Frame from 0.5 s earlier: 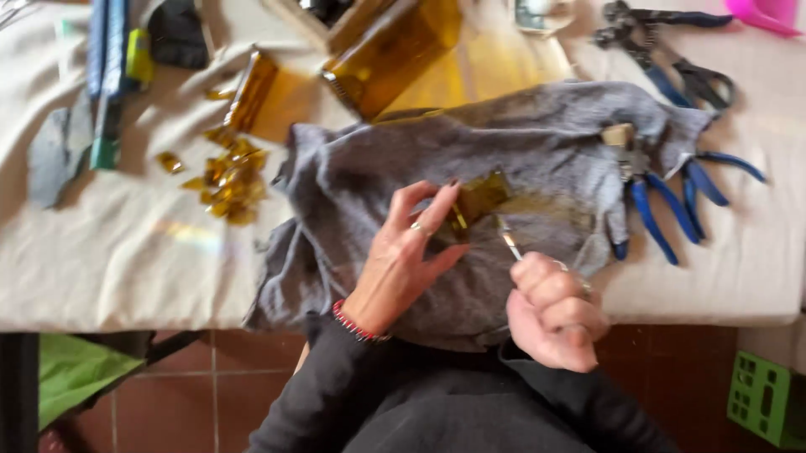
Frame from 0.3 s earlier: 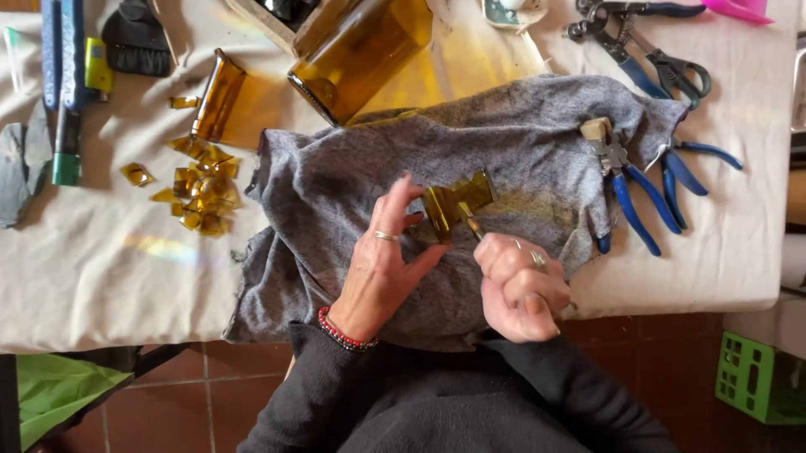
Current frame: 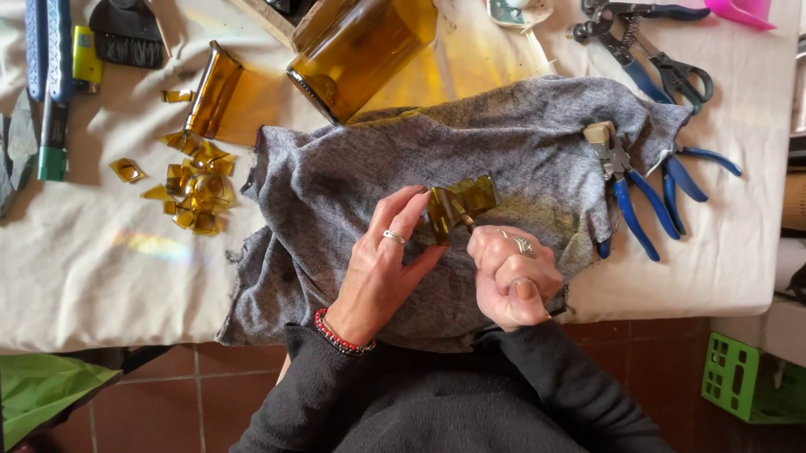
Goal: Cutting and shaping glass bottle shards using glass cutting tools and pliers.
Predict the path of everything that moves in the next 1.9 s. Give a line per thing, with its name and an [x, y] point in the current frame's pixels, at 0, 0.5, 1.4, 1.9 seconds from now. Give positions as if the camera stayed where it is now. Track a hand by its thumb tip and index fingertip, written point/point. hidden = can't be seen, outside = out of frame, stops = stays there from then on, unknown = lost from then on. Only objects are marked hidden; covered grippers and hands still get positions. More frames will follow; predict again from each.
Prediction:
metal glass cutter: [470, 224] [467, 220] [468, 224] [478, 251]
right hand: [523, 281]/[513, 286] [520, 268]/[510, 277] [515, 249]/[513, 271] [535, 278]/[529, 296]

